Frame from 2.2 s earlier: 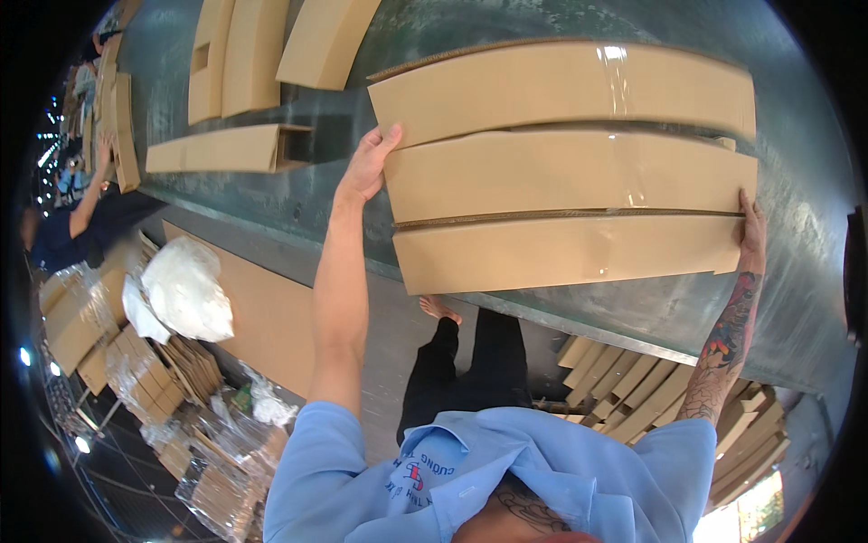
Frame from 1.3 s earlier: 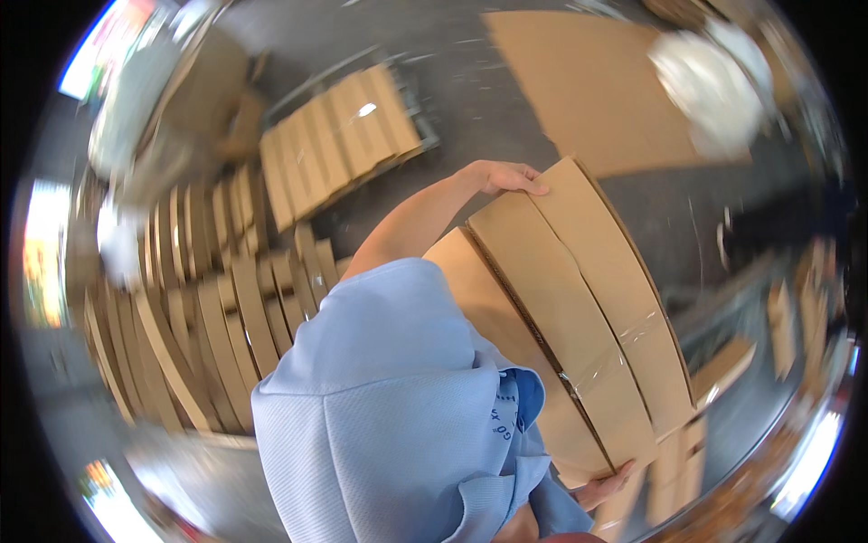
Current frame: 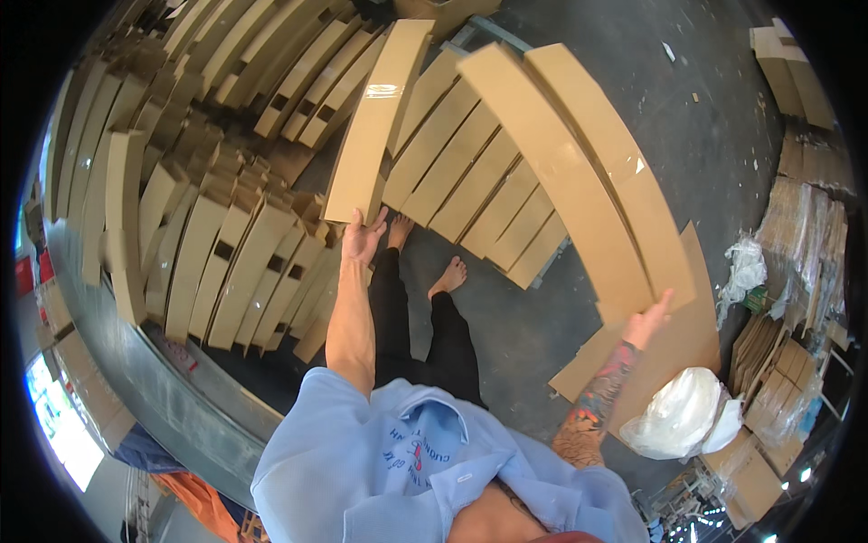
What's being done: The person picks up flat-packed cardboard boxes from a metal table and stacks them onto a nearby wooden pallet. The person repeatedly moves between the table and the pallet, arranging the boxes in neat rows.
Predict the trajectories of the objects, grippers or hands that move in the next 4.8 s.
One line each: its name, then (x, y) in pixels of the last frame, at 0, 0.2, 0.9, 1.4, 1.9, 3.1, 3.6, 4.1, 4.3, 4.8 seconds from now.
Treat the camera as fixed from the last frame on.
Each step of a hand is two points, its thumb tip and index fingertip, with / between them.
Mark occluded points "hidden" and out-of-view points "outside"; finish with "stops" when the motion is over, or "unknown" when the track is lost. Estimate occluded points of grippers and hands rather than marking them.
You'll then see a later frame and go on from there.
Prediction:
long cardboard box: (624, 170) (576, 153) (472, 153) stops
long cardboard box: (563, 176) (529, 131) (442, 133) stops
long cardboard box: (380, 115) (409, 93) (405, 128) (409, 112) stops
long cardboard box: outside outside outside outside outside outside (385, 533) (400, 531) (399, 532) (422, 535)
left hand: (354, 209)/(367, 199) (367, 177)/(378, 172) (373, 203)/(369, 210) (356, 233)/(352, 240) (367, 224)/(367, 228) (491, 413)/(485, 403) (403, 504)/(405, 490) (389, 530)/(412, 519) (384, 528)/(406, 526) (425, 536)/(437, 537)
right hand: (669, 291)/(666, 292) (572, 254)/(561, 253) (412, 228)/(405, 239) (435, 278)/(432, 289) (450, 306)/(450, 300) (339, 463)/(335, 459) (347, 511)/(337, 518) (356, 519)/(356, 510) (362, 516)/(351, 508) (353, 509)/(348, 515)

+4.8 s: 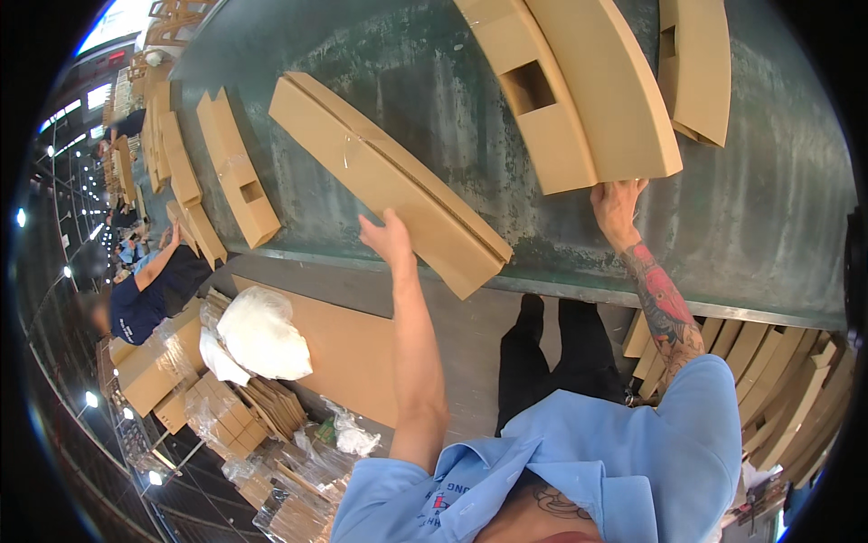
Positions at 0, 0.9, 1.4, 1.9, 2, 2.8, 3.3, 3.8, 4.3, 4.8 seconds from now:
long cardboard box: (387, 179) (396, 146) (444, 117) (408, 94) (378, 147) (510, 460) (577, 452) (582, 440) (585, 446) (585, 446)
long cardboard box: (529, 88) (485, 102) (505, 100) (383, 76) (338, 147) (476, 506) (552, 460) (562, 439) (565, 446) (565, 446)
long cardboard box: (613, 81) (565, 88) (575, 87) (409, 44) (339, 117) (460, 502) (532, 461) (542, 435) (547, 443) (547, 443)
left hand: (392, 206)/(364, 204) (402, 106)/(345, 123) (431, 63)/(387, 57) (399, 114)/(394, 100) (374, 167)/(370, 152) (512, 471)/(521, 452) (575, 461)/(579, 454) (584, 434)/(589, 437) (575, 398)/(579, 395) (605, 381)/(609, 380)
right hand: (592, 177)/(596, 157) (596, 154)/(593, 143) (562, 189)/(575, 177) (568, 153)/(579, 146) (552, 150)/(564, 138) (493, 441)/(487, 431) (547, 441)/(546, 438) (565, 406)/(560, 404) (581, 392)/(571, 389) (524, 327)/(515, 312)

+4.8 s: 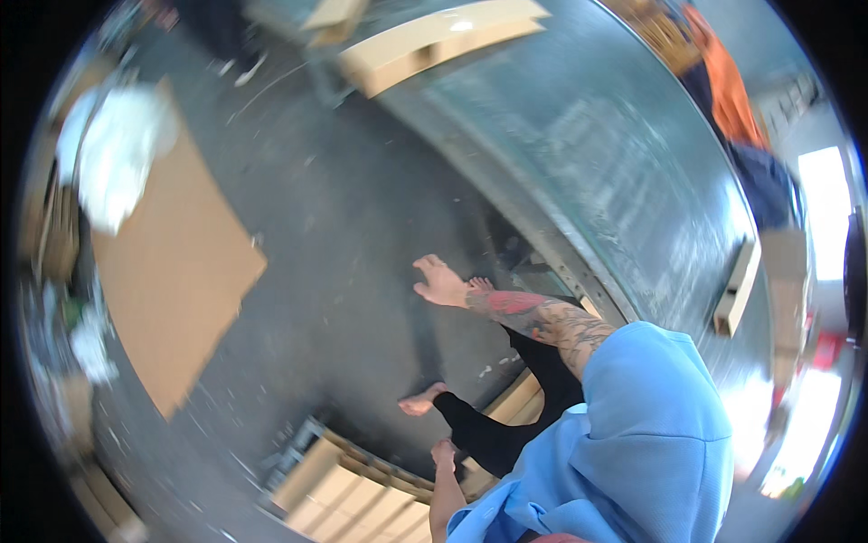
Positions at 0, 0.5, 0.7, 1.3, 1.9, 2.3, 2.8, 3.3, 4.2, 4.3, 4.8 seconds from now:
long cardboard box with cutout: (736, 288) (736, 288) (737, 283) (706, 332) (674, 164) (617, 125) (363, 369) (282, 509) (292, 491) stops
long cardboard box with cutout: (441, 41) (441, 41) (456, 52) (434, 45) (475, 84) (464, 291) (453, 517) (478, 541) (454, 515) (452, 515) outside
left hand: (444, 438)/(446, 440) (390, 121)/(361, 109) (411, 85)/(389, 52) (413, 82)/(380, 43) (454, 122)/(429, 93) (464, 391)/(421, 355) (514, 527)/(501, 539) outside (430, 530)/(453, 525) (425, 528)/(450, 524) outside/(388, 539)
right hand: (419, 285)/(418, 263) (688, 262)/(692, 261) (712, 313)/(712, 317) (685, 326)/(689, 329) (661, 244)/(661, 249) (600, 202)/(605, 198) (461, 372)/(465, 352) (320, 480)/(321, 475) (344, 440)/(345, 435) (344, 442)/(345, 436) (345, 536)/(333, 530)

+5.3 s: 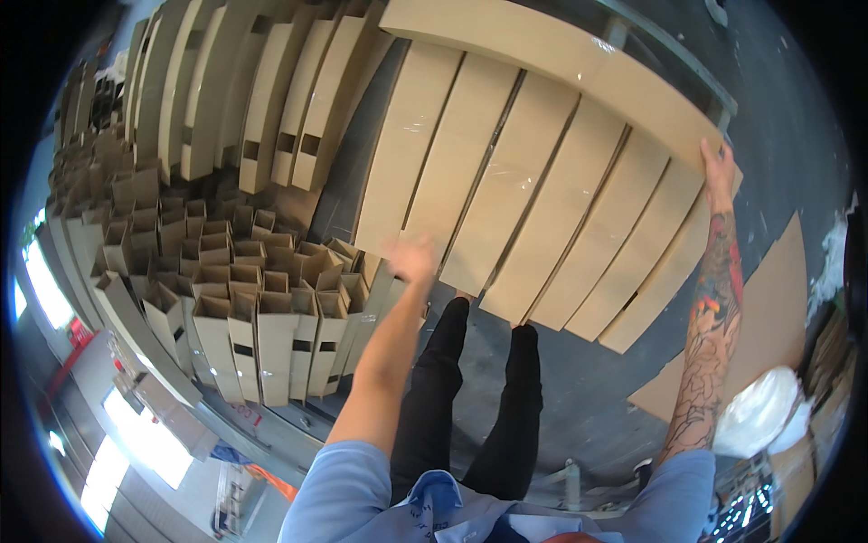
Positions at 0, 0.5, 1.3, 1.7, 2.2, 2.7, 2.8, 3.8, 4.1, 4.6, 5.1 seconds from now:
long cardboard box: hidden hidden (450, 540) (450, 540) (450, 540) (450, 540) (450, 540) outside outside (386, 503) (440, 154)
long cardboard box: hidden hidden hidden outside outside outside outside outside outside outside (451, 97)
left hand: (429, 233)/(387, 235) (395, 280)/(362, 275) (452, 321)/(440, 325) (504, 412)/(490, 402) (579, 454)/(574, 444) (504, 518)/(511, 499) (479, 522)/(491, 502) outside outside (444, 527)/(463, 480) (536, 227)/(510, 216)
right hand: (705, 140)/(711, 137) (559, 308)/(575, 303) (514, 461)/(518, 450) (424, 490)/(421, 483) (415, 493)/(406, 487) (436, 512)/(431, 503) (431, 521)/(425, 514) outside outside outside/(551, 511) (560, 193)/(592, 140)

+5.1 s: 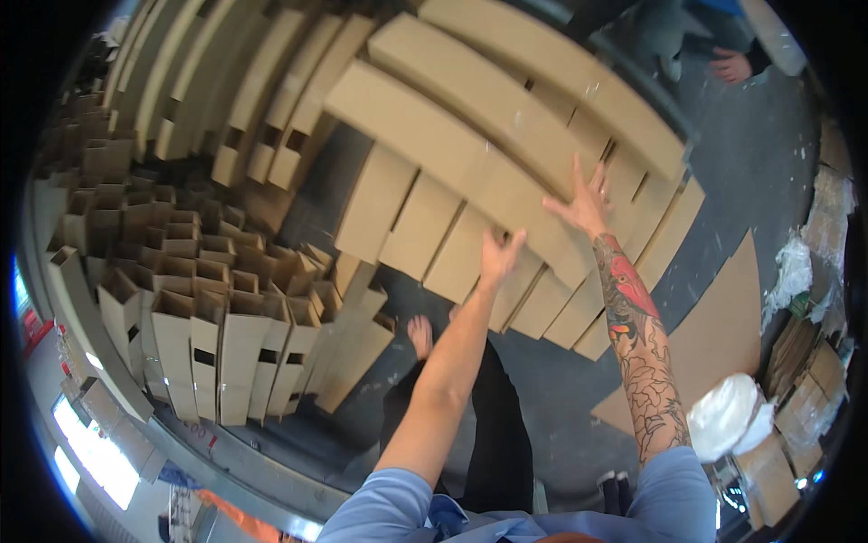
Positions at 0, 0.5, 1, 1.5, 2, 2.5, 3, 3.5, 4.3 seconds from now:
long cardboard box: (454, 156) (462, 168) (495, 132) (526, 108) stops
long cardboard box: (488, 102) (496, 117) (533, 85) (547, 55) stops
left hand: (528, 237)/(498, 229) (541, 237)/(521, 220) (564, 194)/(545, 188) (444, 208)/(432, 212) (416, 227)/(375, 211) (398, 233)/(361, 191) (391, 244)/(356, 194) (403, 211)/(369, 161) (364, 347)/(333, 312)
right hand: (553, 207)/(583, 163) (558, 212)/(585, 170) (579, 170)/(603, 138) (511, 290)/(535, 272) (497, 333)/(511, 324) (489, 352)/(501, 347) (492, 353)/(501, 350) (487, 354)/(497, 350) (534, 392)/(538, 387)

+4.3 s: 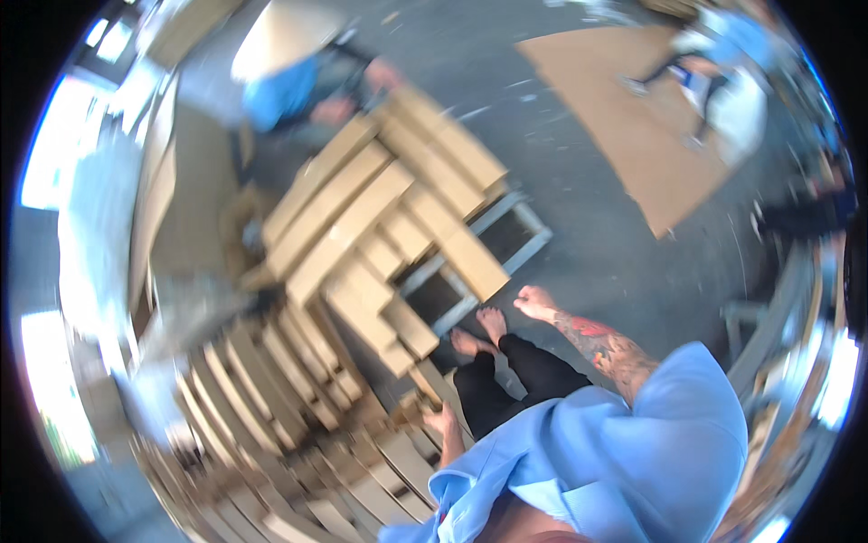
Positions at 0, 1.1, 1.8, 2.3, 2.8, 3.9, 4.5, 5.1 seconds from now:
long cardboard box with cutout: hidden outside outside outside outside (715, 504) (725, 471) (716, 464)
long cardboard box with cutout: hidden outside outside outside outside outside (715, 532) (699, 531)
left hand: (448, 399)/(423, 405) (510, 395)/(502, 397) (613, 360)/(606, 358) (707, 349)/(703, 342) (704, 476)/(703, 474) (715, 495)/(715, 489) (689, 477)/(691, 471) (672, 479)/(666, 472)
right hand: (515, 303)/(520, 297) (607, 412)/(615, 411) (652, 448)/(646, 449) (620, 498)/(616, 499) outside (651, 538)/outside (644, 528)/(643, 522) (632, 539)/(619, 536)

